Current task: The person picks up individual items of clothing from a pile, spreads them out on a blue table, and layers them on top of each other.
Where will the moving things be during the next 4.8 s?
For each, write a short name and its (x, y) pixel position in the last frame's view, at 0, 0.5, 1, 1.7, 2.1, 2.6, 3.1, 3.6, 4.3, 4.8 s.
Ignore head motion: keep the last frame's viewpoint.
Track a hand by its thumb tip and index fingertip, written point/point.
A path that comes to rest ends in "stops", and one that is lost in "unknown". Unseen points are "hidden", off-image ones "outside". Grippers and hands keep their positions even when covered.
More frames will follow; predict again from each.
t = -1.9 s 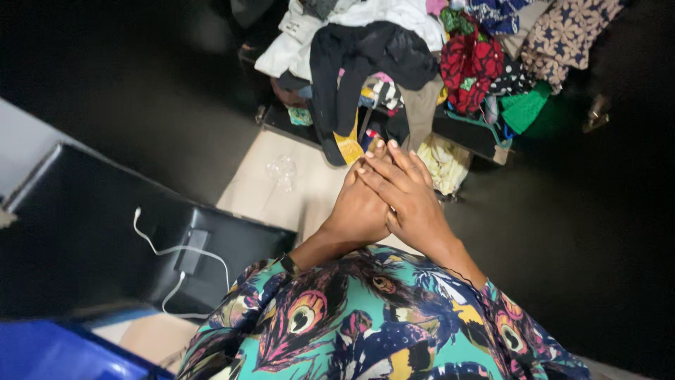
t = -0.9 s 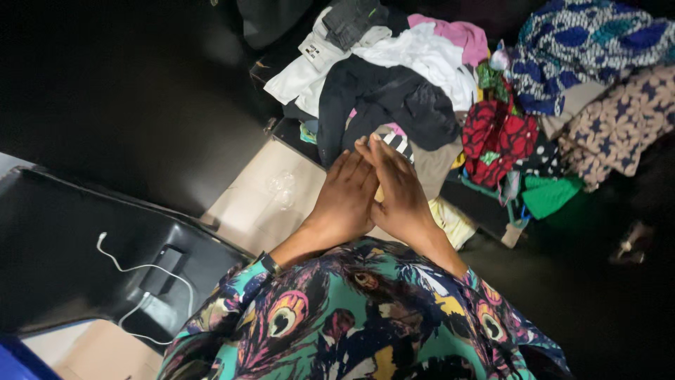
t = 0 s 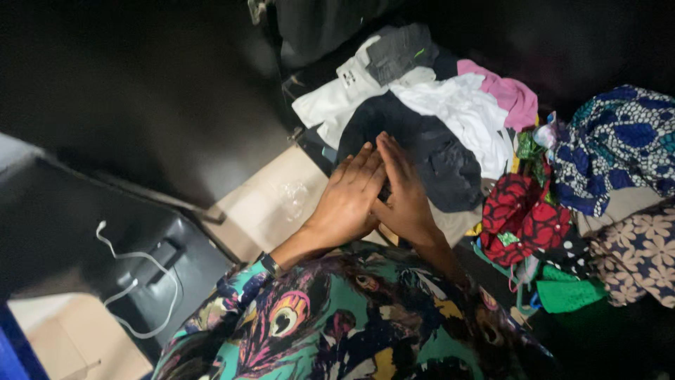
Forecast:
faded grey jeans: (401, 53) (401, 53) (401, 53) (401, 48) (425, 44) (388, 35) (297, 45) (333, 65) (154, 309) outside
left hand: (374, 213)/(383, 160) (386, 155)/(386, 104) (408, 100)/(401, 56) (405, 94)/(391, 53) (446, 69)/outside (390, 16)/outside (239, 56)/(231, 39) (280, 151)/(223, 163) (189, 357)/(171, 349) outside
right hand: (372, 196)/(383, 140) (386, 128)/(397, 99) (401, 70)/(391, 79) (433, 23)/(434, 36) (482, 7)/outside (430, 75)/outside (414, 18)/outside outside (254, 369)/(184, 316) outside/(144, 377)

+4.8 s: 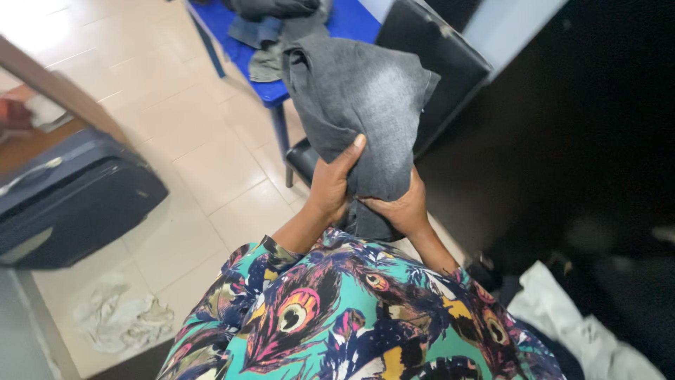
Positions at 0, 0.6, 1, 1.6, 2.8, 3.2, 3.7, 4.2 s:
faded grey jeans: (364, 116) (346, 75) (287, 57) (211, 25) outside outside outside outside
left hand: (358, 140)/(363, 127) (359, 172)/(310, 102) (271, 129)/(242, 64) (168, 74)/(140, 9) outside outside outside outside
right hand: (361, 195)/(385, 156) (352, 108)/(355, 81) (290, 63)/(287, 50) outside outside outside outside outside

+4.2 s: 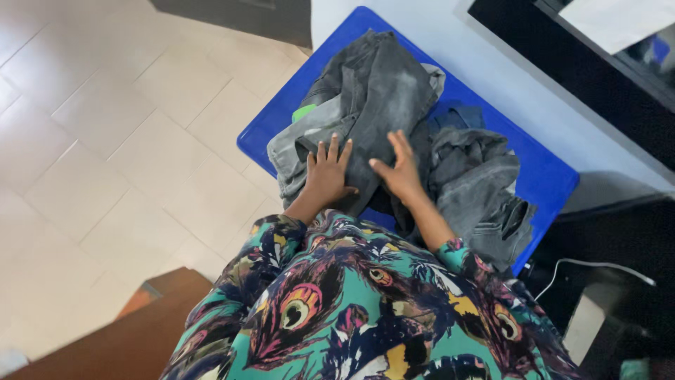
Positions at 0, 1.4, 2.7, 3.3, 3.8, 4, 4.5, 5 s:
left hand: (357, 193)/(352, 139) (376, 182)/(411, 141) outside outside outside outside outside outside
right hand: (372, 163)/(391, 133) (378, 178)/(414, 139) outside outside outside outside outside outside

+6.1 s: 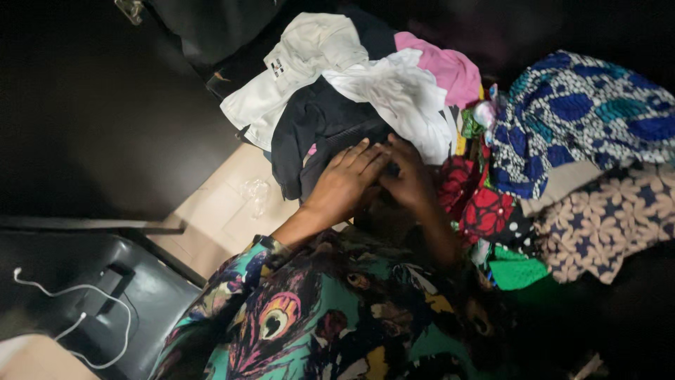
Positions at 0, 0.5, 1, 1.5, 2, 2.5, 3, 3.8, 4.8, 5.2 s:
white shirt: (406, 97) (406, 97) (410, 73) (409, 52) (299, 111) (147, 234) (117, 251) (71, 276) outside outside
left hand: (372, 193)/(386, 153) (371, 165)/(373, 126) (363, 159)/(358, 121) (366, 167)/(313, 98) (246, 198)/(235, 164) (101, 283)/(72, 248) (54, 359)/(12, 317) (87, 379)/outside outside outside
right hand: (380, 174)/(385, 147) (389, 135)/(426, 110) (436, 77)/(446, 70) (479, 35)/outside (367, 79)/(312, 53) (179, 247)/(182, 178) (131, 270)/(111, 243) outside outside outside

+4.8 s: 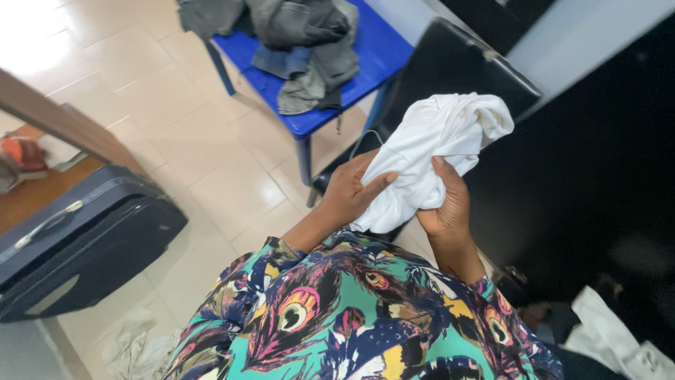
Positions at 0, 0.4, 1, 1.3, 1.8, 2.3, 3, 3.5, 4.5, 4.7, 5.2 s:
white shirt: (432, 153) (369, 126) (355, 86) (372, 87) (393, 68) (379, 51) stops
left hand: (396, 178)/(393, 151) (323, 149)/(311, 115) (327, 79)/(307, 47) (343, 64)/(324, 22) (327, 4)/outside outside (358, 78)/(391, 24) (377, 228)/(438, 185) (514, 351)/(615, 371) outside outside
right hand: (437, 160)/(426, 138) (351, 112)/(338, 98) (331, 50)/(323, 41) (353, 35)/(348, 29) outside outside (353, 64)/(396, 29) (384, 210)/(443, 199) (517, 343)/outside (537, 373)/outside outside

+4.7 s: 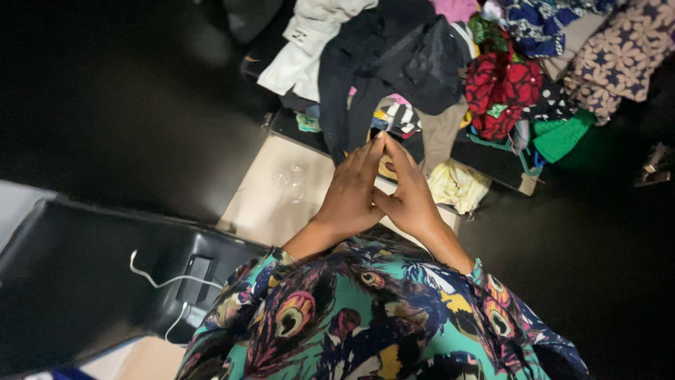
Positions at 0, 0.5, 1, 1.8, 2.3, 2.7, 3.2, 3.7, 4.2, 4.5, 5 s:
black jacket with satin lining: (417, 61) (417, 61) (417, 61) (416, 58) (421, 59) (423, 39) outside (462, 12) (369, 61) (270, 158) (211, 268)
left hand: (383, 197)/(378, 134) (440, 127)/(429, 62) (456, 90)/(441, 40) (407, 70)/(393, 34) (401, 48)/(398, 43) (448, 1)/outside (481, 10)/outside (460, 73)/(427, 36) (393, 120)/(358, 101) (332, 192)/(294, 178) (270, 311)/(217, 301)
right hand: (374, 192)/(383, 134) (423, 115)/(434, 66) (436, 79)/(437, 46) (424, 55)/(443, 42) (431, 51)/(432, 53) (430, 47)/(445, 25) outside outside (435, 64)/(428, 27) (370, 174)/(337, 75) (320, 263)/(272, 239)

